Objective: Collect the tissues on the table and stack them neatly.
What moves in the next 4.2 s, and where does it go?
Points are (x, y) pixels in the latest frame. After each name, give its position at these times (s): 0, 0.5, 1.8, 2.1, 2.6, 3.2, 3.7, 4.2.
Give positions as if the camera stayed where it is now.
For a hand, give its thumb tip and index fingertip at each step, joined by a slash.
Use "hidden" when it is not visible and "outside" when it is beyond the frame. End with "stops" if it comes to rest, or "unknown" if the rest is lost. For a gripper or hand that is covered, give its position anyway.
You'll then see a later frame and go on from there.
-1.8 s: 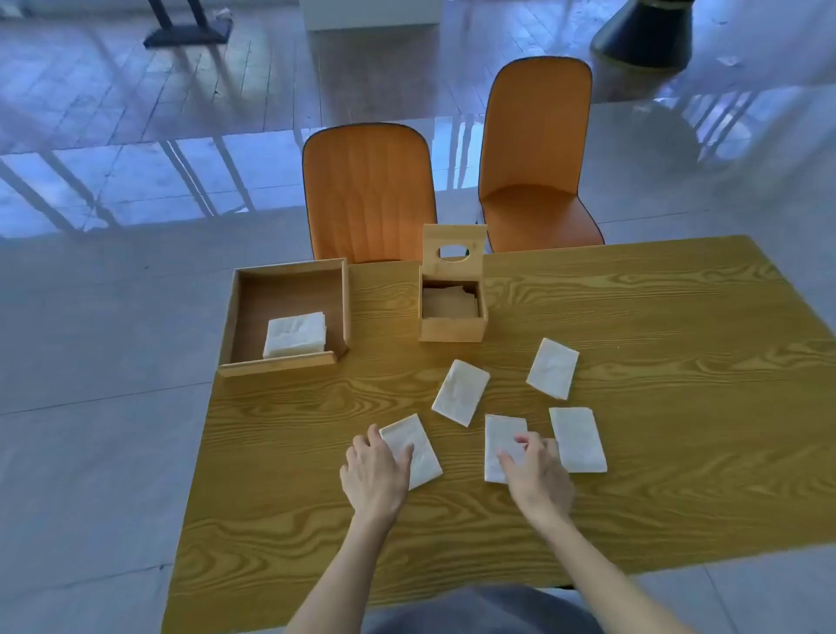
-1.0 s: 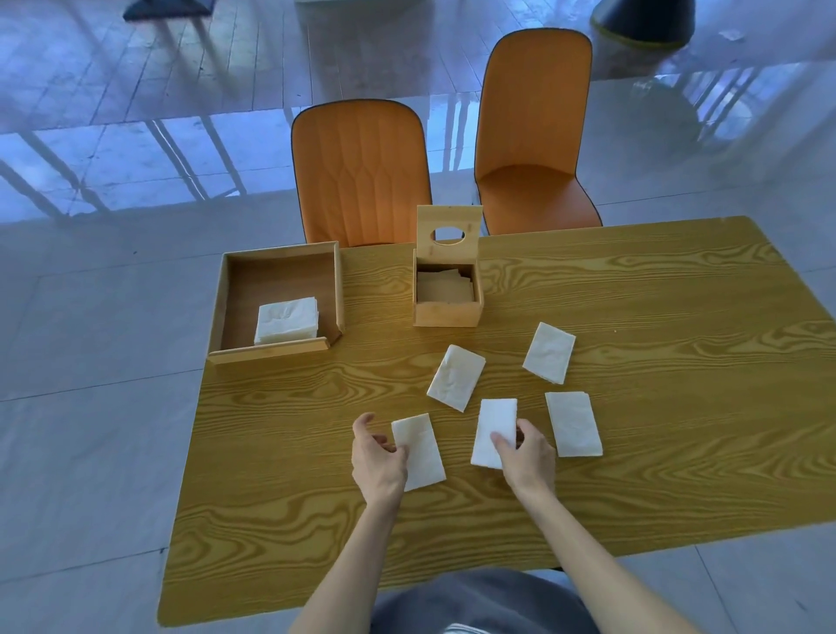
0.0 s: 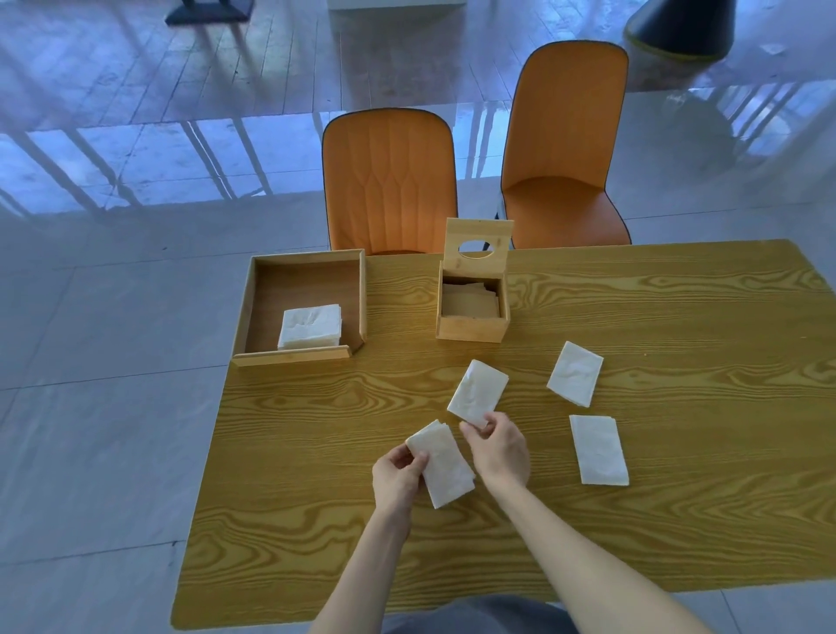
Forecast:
folded white tissue: (478, 392) (477, 393) (448, 464) (480, 461) (511, 455) (501, 459) hidden hidden
folded white tissue: (600, 450) (600, 450) (600, 450) (600, 450) (594, 448) (533, 441) (504, 457) (494, 451)
left hand: (429, 458)/(421, 447) (411, 433)/(415, 441) (447, 462)/(437, 450) (469, 451)/(463, 443) (485, 438)/(502, 445) (499, 471)/(502, 438) (503, 457)/(481, 439) (483, 446)/(469, 432)
right hand: (463, 420)/(484, 417) (477, 408)/(499, 403) (468, 455)/(480, 451) (564, 431)/(566, 432) (603, 449)/(625, 455) (541, 445)/(540, 440) (517, 441)/(530, 440) (544, 391)/(559, 377)

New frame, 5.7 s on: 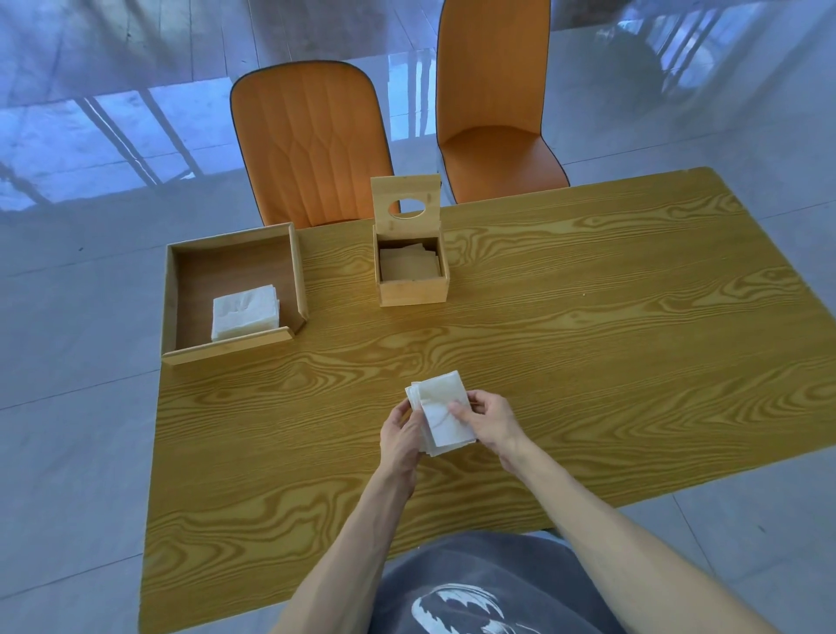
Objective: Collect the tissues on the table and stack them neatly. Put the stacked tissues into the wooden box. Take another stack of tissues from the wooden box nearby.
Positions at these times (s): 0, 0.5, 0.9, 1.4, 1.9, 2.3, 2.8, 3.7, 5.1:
folded white tissue: (444, 410) (430, 392) (434, 400) (434, 394) (428, 346) (410, 258) (410, 266) (400, 263) (408, 259)
left hand: (428, 403)/(420, 400) (426, 395)/(419, 381) (410, 416)/(411, 392) (415, 403)/(419, 392) (403, 340)/(395, 334) (383, 244)/(379, 247) (379, 239)/(375, 251) (330, 265)/(328, 275) (246, 308)/(220, 313)
right hand: (448, 405)/(452, 400) (434, 406)/(445, 396) (442, 408)/(444, 391) (455, 402)/(455, 389) (450, 339)/(456, 330) (436, 237)/(437, 246) (432, 241)/(437, 235) (385, 239)/(382, 227) (289, 329)/(253, 303)

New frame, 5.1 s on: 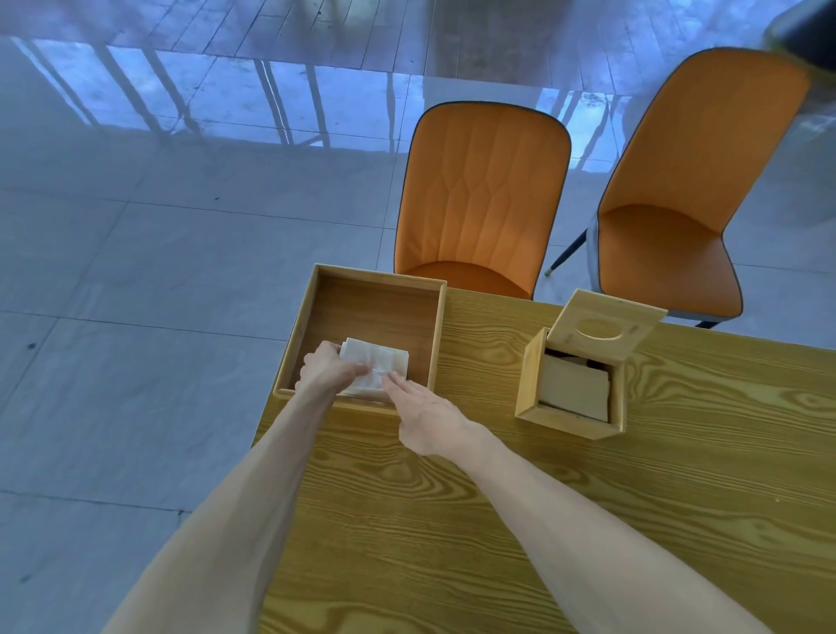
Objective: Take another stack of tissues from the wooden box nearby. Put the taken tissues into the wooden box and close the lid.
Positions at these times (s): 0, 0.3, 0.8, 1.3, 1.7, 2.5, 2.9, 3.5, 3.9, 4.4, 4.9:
stack of white tissues: (372, 369) (367, 370) (439, 400) (550, 480) (555, 487) (600, 418) (594, 386) (584, 388) stops
wooden box lid with oval opening: (602, 327) (602, 327) (602, 327) (602, 327) (602, 327) (602, 327) (602, 327) (602, 327) (602, 327) (608, 329) (611, 357)
left hand: (373, 367)/(343, 358) (369, 367)/(352, 356) (429, 406)/(432, 390) (530, 488)/(550, 472) (525, 503)/(537, 433) (580, 403)/(566, 379) (570, 356)/(559, 348) (558, 367)/(535, 337) (566, 348)/(536, 333) (587, 292)/(577, 297) (578, 351)/(589, 350)
right hand: (416, 418)/(385, 370) (408, 395)/(401, 363) (444, 424)/(470, 356) (555, 500)/(562, 476) (572, 509)/(568, 476) (630, 425)/(636, 409) (634, 373)/(629, 378) (616, 376)/(634, 370) (670, 327)/(648, 329) (665, 315)/(638, 329) (659, 369)/(642, 356)

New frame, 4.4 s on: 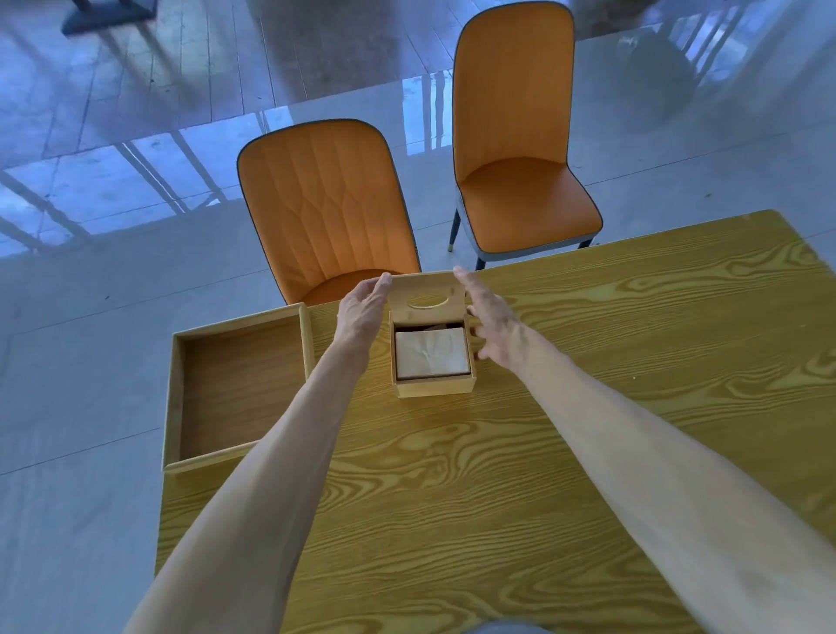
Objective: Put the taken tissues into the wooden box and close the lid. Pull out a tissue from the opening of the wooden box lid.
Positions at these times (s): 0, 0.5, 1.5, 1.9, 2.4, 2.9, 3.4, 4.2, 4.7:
wooden box lid with oval opening: (427, 297) (430, 320) (427, 346) stops
left hand: (387, 274)/(391, 279) (394, 327)/(405, 323) (409, 374)/(388, 354) stops
right hand: (453, 269)/(463, 285) (461, 317)/(465, 308) (437, 350)/(436, 334) (420, 339)/(418, 331) (424, 344)/(429, 338) (423, 344)/(432, 326) (438, 333)/(440, 333) (425, 333)/(431, 329) (433, 333)/(437, 330)

